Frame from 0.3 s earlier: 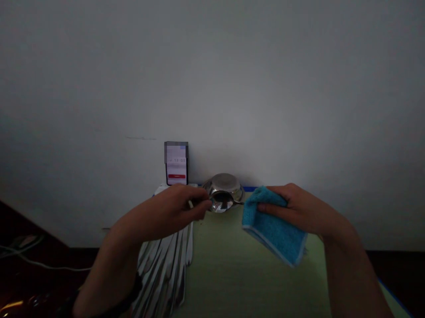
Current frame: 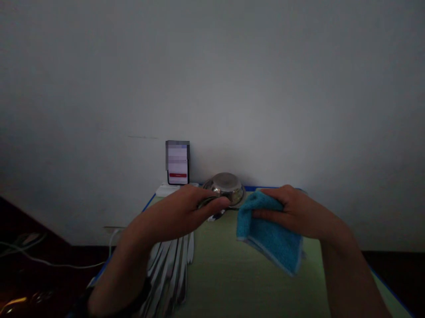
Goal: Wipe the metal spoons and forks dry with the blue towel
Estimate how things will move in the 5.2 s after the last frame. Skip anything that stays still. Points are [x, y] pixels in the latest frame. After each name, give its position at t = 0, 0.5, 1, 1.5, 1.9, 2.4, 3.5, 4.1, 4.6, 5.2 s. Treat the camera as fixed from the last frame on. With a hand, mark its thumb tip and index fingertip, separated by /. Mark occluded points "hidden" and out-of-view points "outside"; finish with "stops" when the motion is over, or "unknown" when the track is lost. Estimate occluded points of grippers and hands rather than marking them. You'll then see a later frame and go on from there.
blue towel: [269, 232] [259, 221] [252, 216] [237, 226] [236, 224] [233, 222] [253, 202] [241, 226] [241, 227] [245, 226]
round metal spoon: [230, 208] [227, 198] [226, 181] [223, 180] [223, 177] [220, 179] [232, 175] [232, 177] [231, 181] [234, 180]
left hand: [224, 200]/[215, 218] [220, 183]/[214, 207] [214, 185]/[214, 190] [216, 174]/[217, 180] [214, 175]/[216, 182] [214, 177]/[214, 181] [231, 179]/[229, 178] [235, 180]/[233, 181] [235, 182]/[234, 180] [238, 183]/[236, 190]
right hand: [253, 213]/[251, 212] [249, 203]/[252, 204] [247, 198]/[248, 198] [234, 202]/[234, 206] [234, 196]/[230, 200] [229, 196]/[227, 201] [244, 183]/[239, 189] [238, 208]/[231, 210] [238, 208]/[234, 207] [243, 207]/[241, 207]

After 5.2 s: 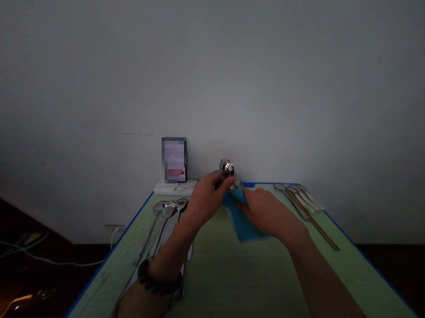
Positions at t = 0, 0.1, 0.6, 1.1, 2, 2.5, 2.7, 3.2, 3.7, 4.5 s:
blue towel: [242, 221] [244, 223] [248, 223] [244, 227] [240, 225] [242, 247] [242, 252] [238, 250] [237, 249] [235, 247]
round metal spoon: [231, 176] [231, 176] [235, 178] [233, 176] [232, 176] [227, 179] [230, 180] [233, 186] [234, 187] [225, 184]
left hand: [235, 178]/[233, 185] [236, 179]/[231, 185] [240, 183]/[233, 185] [237, 180]/[233, 183] [236, 180]/[234, 184] [229, 179]/[230, 183] [230, 182]/[230, 187] [233, 189]/[233, 194] [233, 190]/[234, 194] [226, 181]/[225, 187]
right hand: [241, 202]/[238, 202] [240, 204]/[239, 206] [244, 205]/[248, 210] [239, 208]/[242, 210] [232, 204]/[239, 211] [234, 234]/[238, 241] [234, 239]/[238, 245] [233, 240]/[245, 247] [230, 237]/[246, 242] [227, 235]/[241, 241]

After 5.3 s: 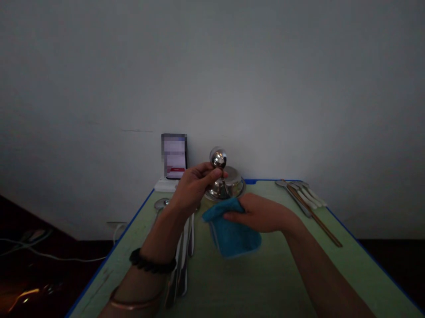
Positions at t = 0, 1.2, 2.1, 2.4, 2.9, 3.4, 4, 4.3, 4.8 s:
blue towel: hidden [236, 229] [234, 243] [236, 242] [236, 242] [234, 243] [238, 244] stops
round metal spoon: [222, 175] [228, 177] [237, 187] [239, 190] stops
left hand: [223, 171]/[222, 174] [229, 180]/[232, 171] [239, 190]/[238, 194] [240, 193]/[240, 196] stops

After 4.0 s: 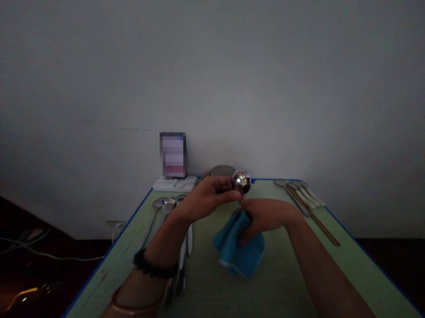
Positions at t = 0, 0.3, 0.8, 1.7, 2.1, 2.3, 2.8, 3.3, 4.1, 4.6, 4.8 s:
blue towel: [238, 245] [238, 246] [237, 247] [238, 251] [235, 243] [237, 246] [244, 229] [242, 236] [235, 248] [234, 240] [234, 240]
round metal spoon: [241, 193] [240, 193] [241, 192] [239, 191] [241, 192] [241, 193] [225, 180] [228, 183] [240, 189] stops
left hand: [243, 196]/[243, 199] [242, 197]/[241, 199] [243, 196]/[242, 198] [240, 194]/[240, 198] [243, 198]/[241, 200] [243, 198]/[241, 199] [229, 184]/[224, 157] [230, 191]/[231, 163] [242, 195]/[246, 193] stops
right hand: [242, 247]/[245, 234] [240, 245]/[245, 235] [242, 251]/[245, 240] [243, 252]/[243, 243] [238, 243]/[244, 233] [239, 245]/[243, 234] [238, 218]/[241, 224] [237, 221]/[236, 226] [239, 246]/[243, 240] [234, 237]/[241, 230] [234, 235]/[240, 231]

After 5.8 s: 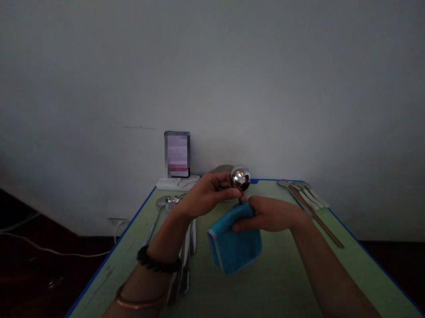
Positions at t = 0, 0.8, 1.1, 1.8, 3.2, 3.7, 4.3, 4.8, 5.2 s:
blue towel: [235, 239] [263, 213] [262, 207] [259, 207] [283, 243] [284, 236] [280, 232] [269, 243] [279, 219]
round metal spoon: [240, 189] [230, 173] [233, 181] [225, 173] [232, 199] [218, 201] [221, 195] [227, 202] [228, 187]
left hand: [244, 194]/[243, 194] [230, 182]/[224, 153] [231, 191]/[231, 165] [224, 182]/[225, 160] [227, 164]/[224, 188] [199, 159]/[205, 192] [198, 151]/[202, 183] [224, 163]/[223, 190] [219, 170]/[209, 188]
right hand: [235, 234]/[242, 234] [252, 196]/[258, 206] [252, 195]/[255, 199] [249, 187]/[251, 195] [252, 210]/[252, 214] [255, 202]/[251, 207] [256, 201]/[254, 206] [243, 212]/[242, 216] [265, 186]/[264, 195]

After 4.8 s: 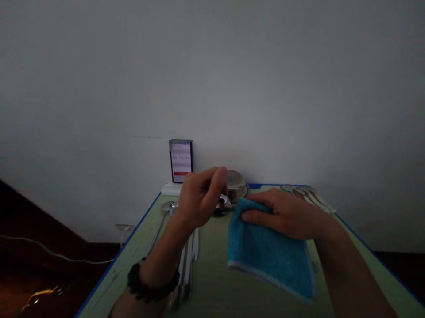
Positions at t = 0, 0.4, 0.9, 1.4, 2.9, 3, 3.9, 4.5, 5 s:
blue towel: [269, 249] [279, 225] [265, 183] [275, 176] [273, 232] [276, 232] [271, 230] [280, 219] [260, 226]
round metal spoon: [227, 208] [229, 193] [231, 192] [213, 168] [232, 191] [237, 201] [236, 196] [239, 200] [237, 205]
left hand: [224, 169]/[224, 196] [219, 176]/[210, 193] [231, 202]/[234, 202] [226, 181]/[224, 182] [218, 183]/[216, 182] [221, 198]/[218, 208] [221, 193]/[222, 204] [219, 202]/[219, 214] [240, 209]/[232, 217]
right hand: [243, 217]/[242, 221] [264, 191]/[264, 200] [277, 157]/[269, 168] [297, 152]/[277, 150] [255, 209]/[255, 211] [257, 213]/[257, 215] [257, 212]/[252, 212] [271, 199]/[268, 202] [245, 208]/[242, 205]

